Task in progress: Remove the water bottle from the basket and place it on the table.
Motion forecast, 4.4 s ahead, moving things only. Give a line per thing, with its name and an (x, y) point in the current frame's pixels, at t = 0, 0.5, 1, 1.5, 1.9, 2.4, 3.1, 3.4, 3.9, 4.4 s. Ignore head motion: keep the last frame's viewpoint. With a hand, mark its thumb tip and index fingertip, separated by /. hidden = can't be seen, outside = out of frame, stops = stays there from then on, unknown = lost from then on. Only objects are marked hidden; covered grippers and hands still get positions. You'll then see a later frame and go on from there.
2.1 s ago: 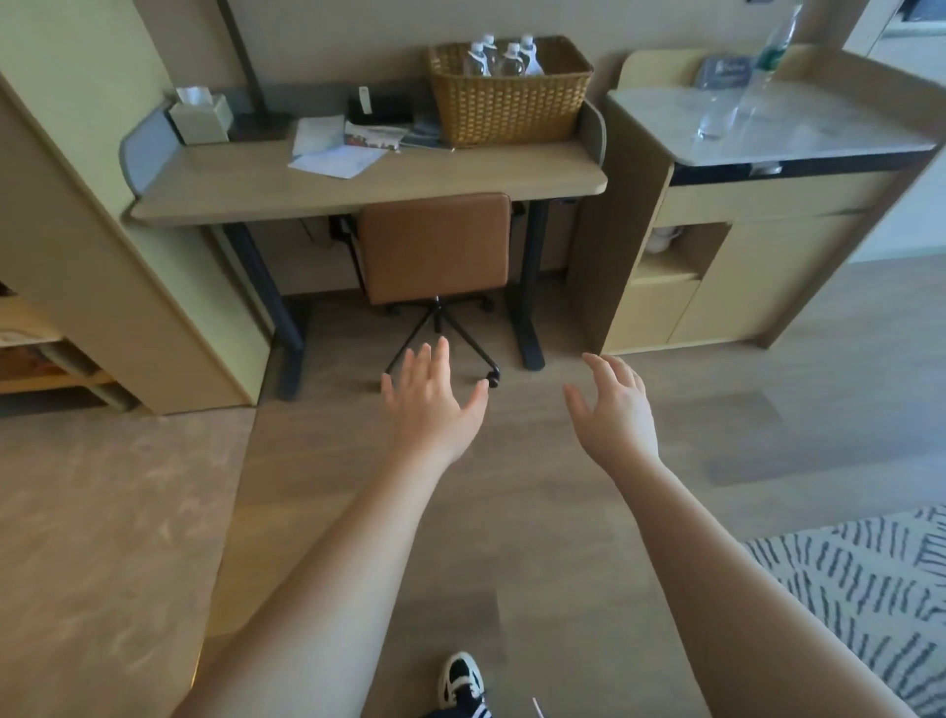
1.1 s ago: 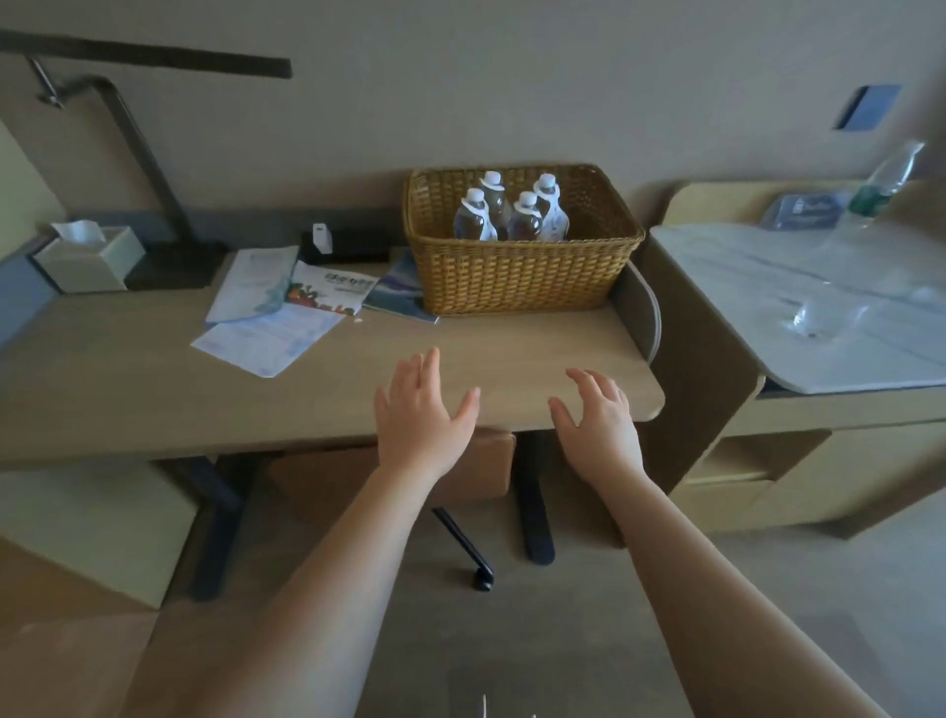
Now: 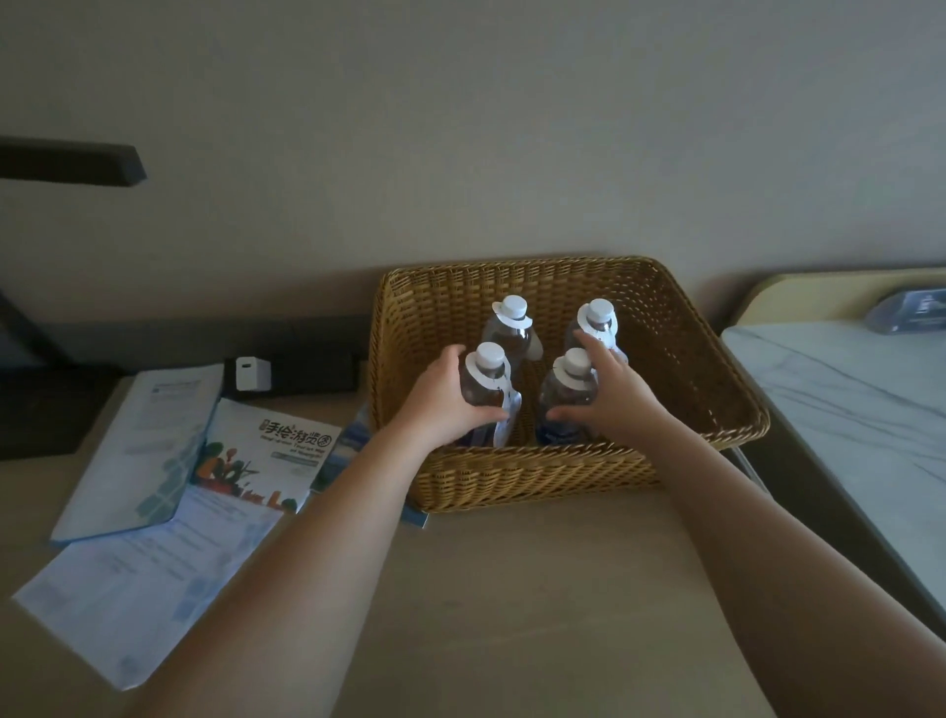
clear water bottle with blue label: (482, 400) (482, 389) (406, 335) (141, 580) (103, 713) (103, 700) stops
clear water bottle with blue label: (566, 400) (562, 395) (536, 335) (295, 435) (227, 583) (212, 608) (205, 592) stops
white paper bottle neck tag: (610, 346) (610, 346) (610, 346) (610, 346) (610, 346) (610, 346) (610, 346) (610, 346) (610, 346) (591, 371)
white paper bottle neck tag: (506, 412) (514, 394) (457, 305) (183, 551) (133, 686) (140, 678) (149, 664) stops
white paper bottle neck tag: (573, 379) (564, 375) (538, 272) (238, 372) (212, 526) (207, 563) (218, 563) stops
left hand: (508, 412)/(466, 345) (509, 393)/(480, 352) (442, 305)/(381, 258) (179, 540)/(90, 492) (133, 681)/(51, 646) (142, 675)/(49, 650) (216, 509)/(153, 446) (441, 430)/(398, 368) (539, 341)/(477, 299) (536, 341)/(494, 313)
right hand: (546, 412)/(575, 331) (541, 408)/(557, 344) (508, 333)/(527, 236) (224, 455)/(220, 333) (166, 599)/(178, 506) (157, 632)/(179, 537) (290, 511)/(300, 465) (487, 443)/(491, 421) (594, 348)/(623, 303) (568, 352)/(592, 309)

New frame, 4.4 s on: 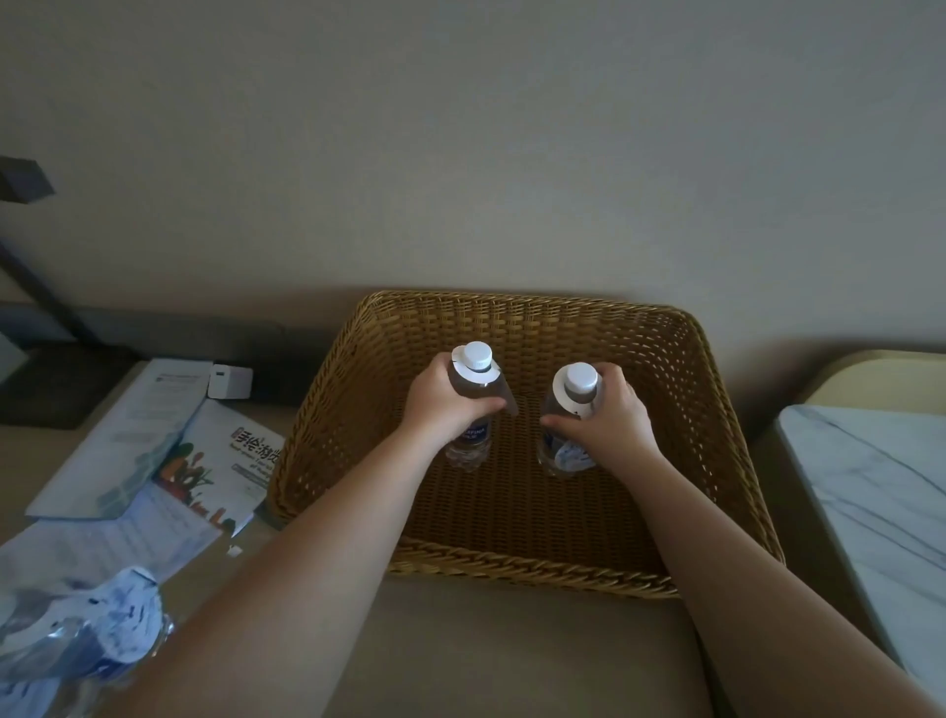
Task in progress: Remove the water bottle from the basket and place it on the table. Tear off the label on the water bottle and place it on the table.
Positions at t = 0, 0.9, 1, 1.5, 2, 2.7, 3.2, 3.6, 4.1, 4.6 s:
clear water bottle with blue label: (473, 407) (314, 388) (238, 415) outside outside outside outside stops
clear water bottle with blue label: (571, 420) (480, 404) (423, 434) outside (221, 712) (236, 711) outside outside (274, 663) (346, 674)
white paper bottle neck tag: (573, 444) (493, 462) (430, 515) outside outside outside outside outside outside outside
white paper bottle neck tag: (504, 394) (330, 368) (240, 396) outside outside (113, 711) outside stops
left hand: (505, 400)/(468, 357) (319, 375)/(268, 311) (203, 407)/(158, 326) outside outside/(74, 697) outside/(78, 684) outside outside/(136, 711) (296, 682)/(227, 613) (372, 707)/(317, 626)
right hand: (541, 420)/(587, 369) (447, 380)/(500, 323) (378, 406)/(447, 331) outside/(196, 601) outside/(227, 624) outside/(293, 592) (309, 714)/outside (298, 705)/(294, 708) outside outside

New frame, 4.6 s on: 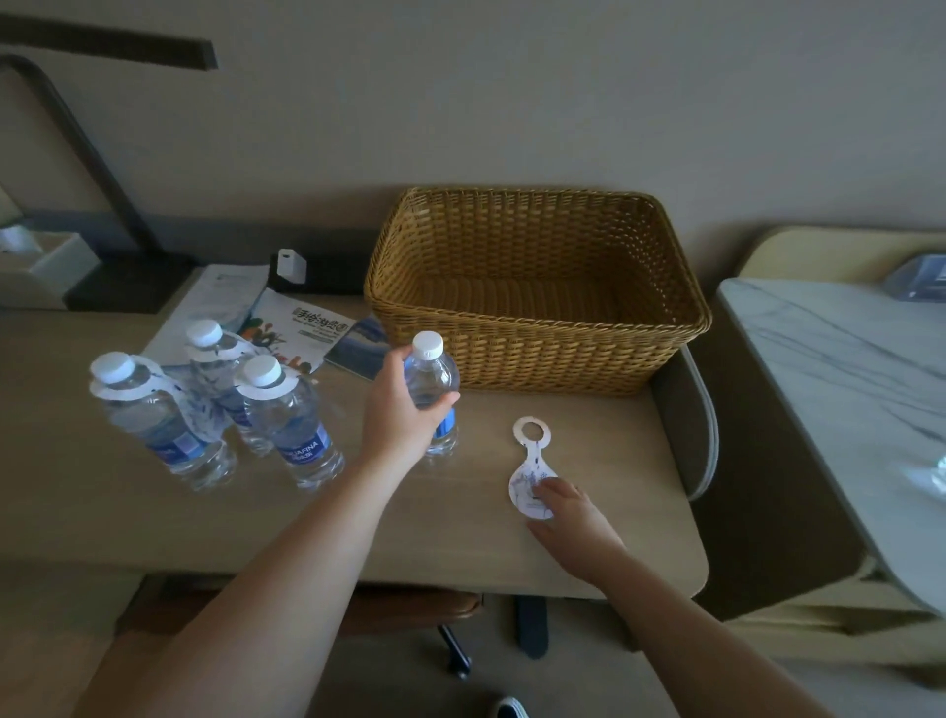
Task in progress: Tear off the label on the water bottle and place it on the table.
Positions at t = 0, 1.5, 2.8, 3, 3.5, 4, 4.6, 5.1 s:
clear water bottle with blue label: (291, 423) (291, 423) (304, 417) stops
white paper bottle neck tag: (532, 478) (611, 447) stops
white paper bottle neck tag: (269, 386) (269, 386) (336, 417) (328, 408) (323, 389) (497, 349) (625, 457) (625, 460)
left hand: (458, 393)/(417, 352) (349, 413)/(308, 381) (310, 395)/(275, 364) (309, 400)/(275, 367) (305, 393)/(253, 357) (425, 356)/(379, 296) (557, 425)/(540, 370) (562, 444)/(541, 391)
right hand: (530, 513)/(532, 483) (393, 474)/(390, 435) (324, 380)/(324, 381) (313, 368)/(310, 368) (312, 342)/(308, 343) (512, 315)/(501, 303) (658, 449)/(637, 423) (616, 485)/(616, 462)

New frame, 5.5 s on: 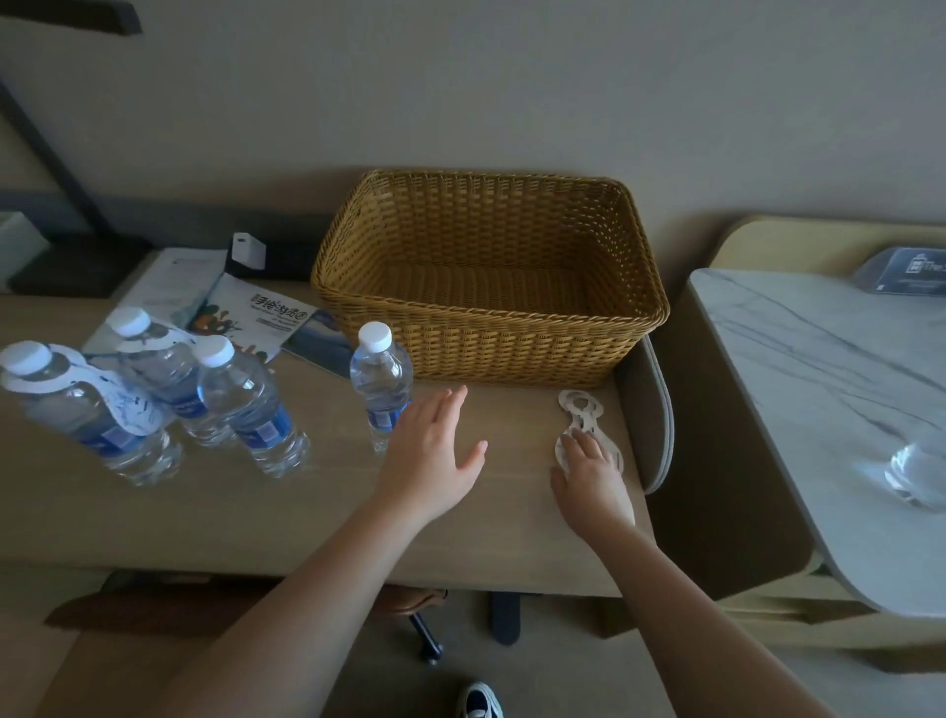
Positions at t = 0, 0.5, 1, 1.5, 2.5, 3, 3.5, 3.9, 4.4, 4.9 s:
clear water bottle with blue label: (98, 419) (98, 419) (98, 419) (105, 415) (132, 436) (119, 436) stops
white paper bottle neck tag: (126, 403) (126, 403) (126, 403) (126, 403) (90, 407) (69, 409) (76, 364) (353, 395) (574, 446) (583, 459)
left hand: (485, 438)/(462, 383) (313, 446)/(286, 413) (64, 433)/(2, 400) (88, 400)/(68, 359) (102, 439)/(95, 379) (96, 444)/(47, 372) (36, 404)/outside (248, 386)/(224, 319) (493, 422)/(470, 358) (529, 442)/(507, 385)
right hand: (555, 460)/(565, 428) (351, 458)/(339, 426) (162, 466)/(160, 427) (120, 427)/(136, 384) (80, 384)/(75, 378) (63, 372)/(57, 368) (110, 329)/(95, 319) (394, 382)/(375, 354) (602, 440)/(601, 415) (583, 472)/(590, 449)

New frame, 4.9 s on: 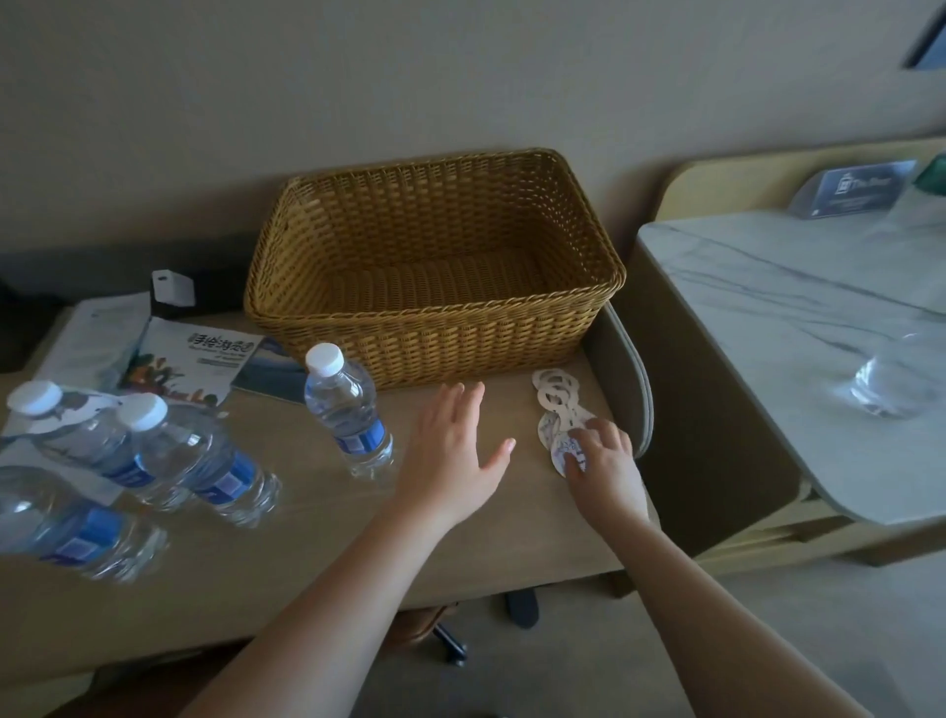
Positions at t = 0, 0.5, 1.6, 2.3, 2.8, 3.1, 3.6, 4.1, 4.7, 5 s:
white paper bottle neck tag: (74, 412) (74, 412) (74, 412) (78, 422) (56, 405) (35, 391) (56, 289) (464, 378) (554, 404) (557, 411)
left hand: (510, 436)/(477, 381) (503, 457)/(471, 401) outside (16, 508)/outside (7, 511)/outside (18, 508)/outside outside (348, 401)/(313, 320) (374, 387)/(345, 328) (374, 385)/(345, 331)
right hand: (570, 452)/(573, 427) (545, 462)/(559, 423) (49, 416)/(41, 347) (60, 436)/(30, 383) (49, 438)/(36, 381) (18, 419)/(12, 357) (8, 289)/(43, 211) (423, 343)/(447, 319) (523, 376)/(558, 364) (529, 431)/(554, 398)

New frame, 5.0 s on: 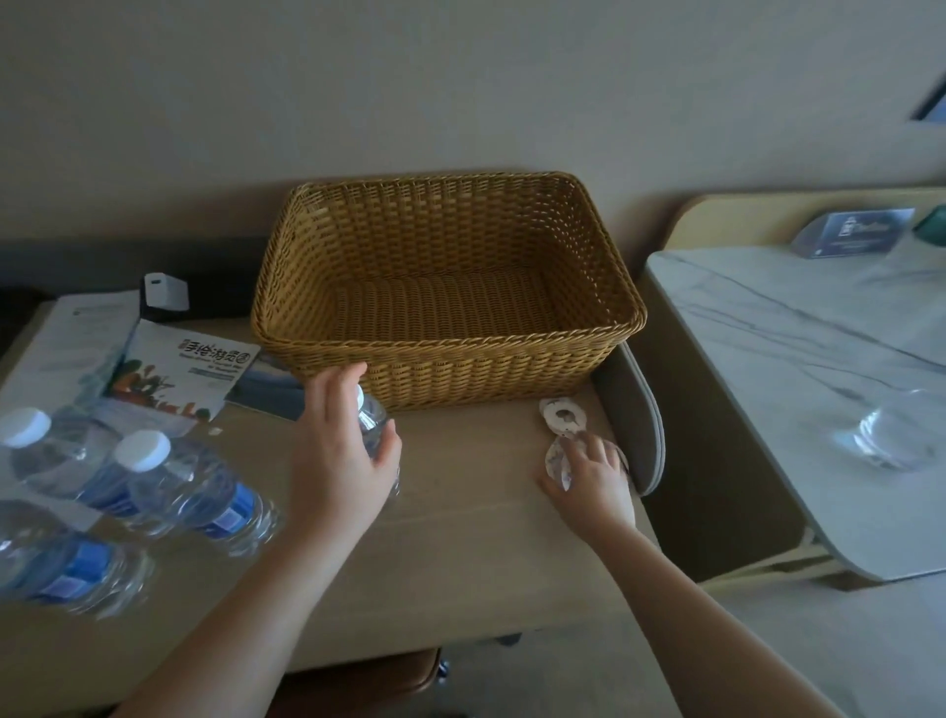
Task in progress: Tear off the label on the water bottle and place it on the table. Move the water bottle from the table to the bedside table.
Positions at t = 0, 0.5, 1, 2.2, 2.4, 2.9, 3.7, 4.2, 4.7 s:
clear water bottle with blue label: (200, 493) (200, 493) (200, 493) (268, 495) (341, 507) outside outside outside outside
clear water bottle with blue label: (375, 437) (375, 437) (375, 437) (382, 499) (452, 536) outside hidden hidden hidden
white paper bottle neck tag: (568, 447) (575, 447) (577, 468) (577, 468) (577, 468) (577, 468) hidden hidden hidden
left hand: (391, 423)/(364, 366) (392, 427)/(365, 365) (288, 452)/(229, 385) (294, 499)/(245, 450) (371, 531)/(335, 458) outside/(777, 716) unknown
right hand: (539, 467)/(564, 432) (515, 470)/(546, 430) (329, 470)/(375, 381) (331, 507)/(388, 443) (401, 535)/(479, 474) outside unknown

